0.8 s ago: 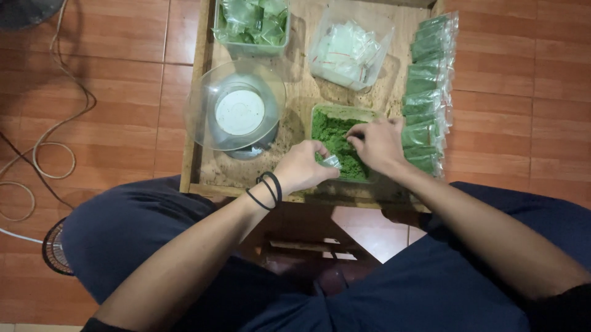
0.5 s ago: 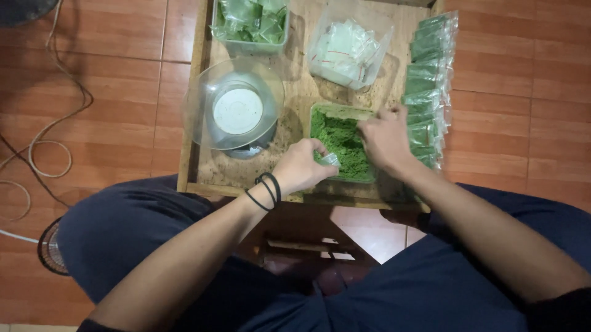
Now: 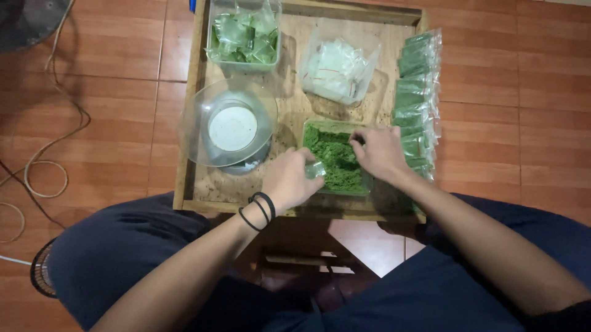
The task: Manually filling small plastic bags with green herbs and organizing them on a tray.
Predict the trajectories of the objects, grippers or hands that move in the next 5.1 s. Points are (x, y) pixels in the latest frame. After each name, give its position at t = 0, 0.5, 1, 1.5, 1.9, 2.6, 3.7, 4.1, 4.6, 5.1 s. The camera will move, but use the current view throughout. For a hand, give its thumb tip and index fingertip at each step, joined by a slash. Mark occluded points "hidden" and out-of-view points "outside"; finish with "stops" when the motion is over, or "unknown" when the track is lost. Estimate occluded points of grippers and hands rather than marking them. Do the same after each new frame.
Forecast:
small clear plastic bag: (316, 171) (322, 151) (332, 155) (334, 157) (320, 155) (309, 183) (319, 185) (313, 170) (328, 156) (332, 155)
small dark green spoon: (355, 140) (367, 135) (360, 143) (353, 146) (363, 140) (352, 160) (354, 152) (355, 149) (364, 142) (347, 151)
left hand: (322, 178)/(310, 164) (324, 158)/(318, 143) (341, 165)/(331, 144) (346, 166)/(334, 150) (327, 168)/(317, 149) (316, 195)/(306, 178) (325, 196)/(314, 182) (317, 180)/(306, 164) (333, 162)/(324, 145) (343, 165)/(332, 145)
right hand: (354, 144)/(354, 143) (371, 134)/(372, 135) (359, 145)/(358, 139) (358, 138)/(353, 136) (369, 139)/(372, 139) (361, 159)/(362, 157) (344, 162)/(349, 166) (353, 149)/(361, 158) (368, 141)/(373, 147) (352, 145)/(348, 141)

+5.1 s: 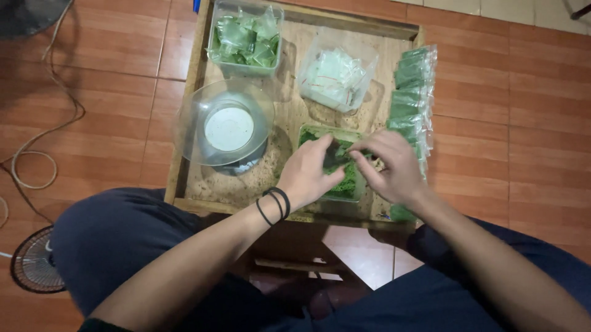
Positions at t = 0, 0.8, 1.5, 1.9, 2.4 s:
small clear plastic bag: (332, 160) (332, 156) (312, 159) (314, 168) (315, 161)
small dark green spoon: (347, 156) (376, 137) (350, 157) (345, 157) (345, 155)
left hand: (343, 170)/(332, 150) (340, 166)/(334, 148) (322, 169)/(316, 159) (321, 177)/(312, 167) (323, 172)/(316, 162)
right hand: (353, 151)/(349, 146) (379, 126)/(375, 128) (361, 154)/(359, 154) (347, 156)/(345, 155) (346, 159)/(345, 158)

